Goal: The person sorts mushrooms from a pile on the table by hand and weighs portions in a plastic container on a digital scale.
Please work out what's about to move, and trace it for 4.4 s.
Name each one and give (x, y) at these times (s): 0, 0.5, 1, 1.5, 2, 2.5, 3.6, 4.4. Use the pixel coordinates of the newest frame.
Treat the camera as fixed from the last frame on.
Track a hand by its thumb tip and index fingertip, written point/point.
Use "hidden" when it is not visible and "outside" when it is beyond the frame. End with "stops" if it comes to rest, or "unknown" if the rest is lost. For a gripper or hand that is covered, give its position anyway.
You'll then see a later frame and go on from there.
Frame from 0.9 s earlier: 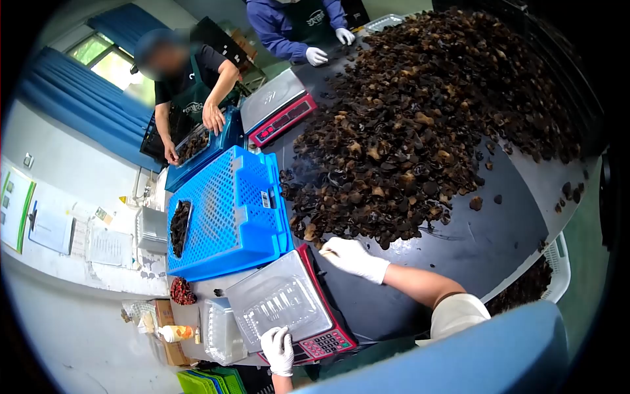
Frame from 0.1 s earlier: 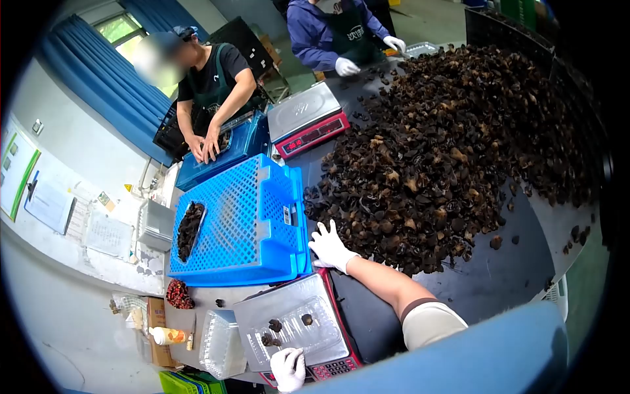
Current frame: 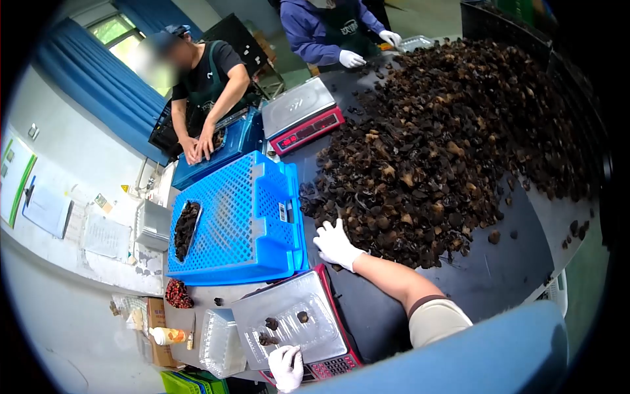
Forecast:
handful of dark mushrooms: (325, 215) (394, 304) (408, 306) (413, 317) (413, 317) (409, 322) (414, 321) (414, 321)
dark mushroom piece: hidden hidden (370, 298) (370, 298) (370, 298) (355, 282) (384, 303) (385, 308)
left hand: (299, 352)/(295, 349) (312, 364)/(293, 355) (403, 314)/(395, 295) (409, 337)/(405, 316) (407, 347)/(406, 329) (371, 297)/(363, 279) (394, 298)/(391, 295) (434, 299)/(433, 274)
right hand: (322, 253)/(322, 243) (393, 303)/(388, 289) (417, 312)/(413, 297) (407, 294)/(404, 283) (414, 273)/(411, 269) (408, 314)/(411, 303) (435, 311)/(429, 306) (462, 282)/(470, 261)

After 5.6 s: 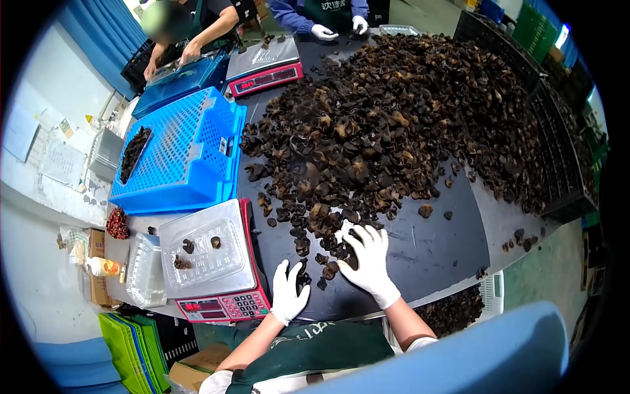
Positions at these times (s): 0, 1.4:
left hand: (307, 288)/(300, 265) (299, 235)/(297, 234)
right hand: (341, 263)/(347, 237) (421, 242)/(403, 244)

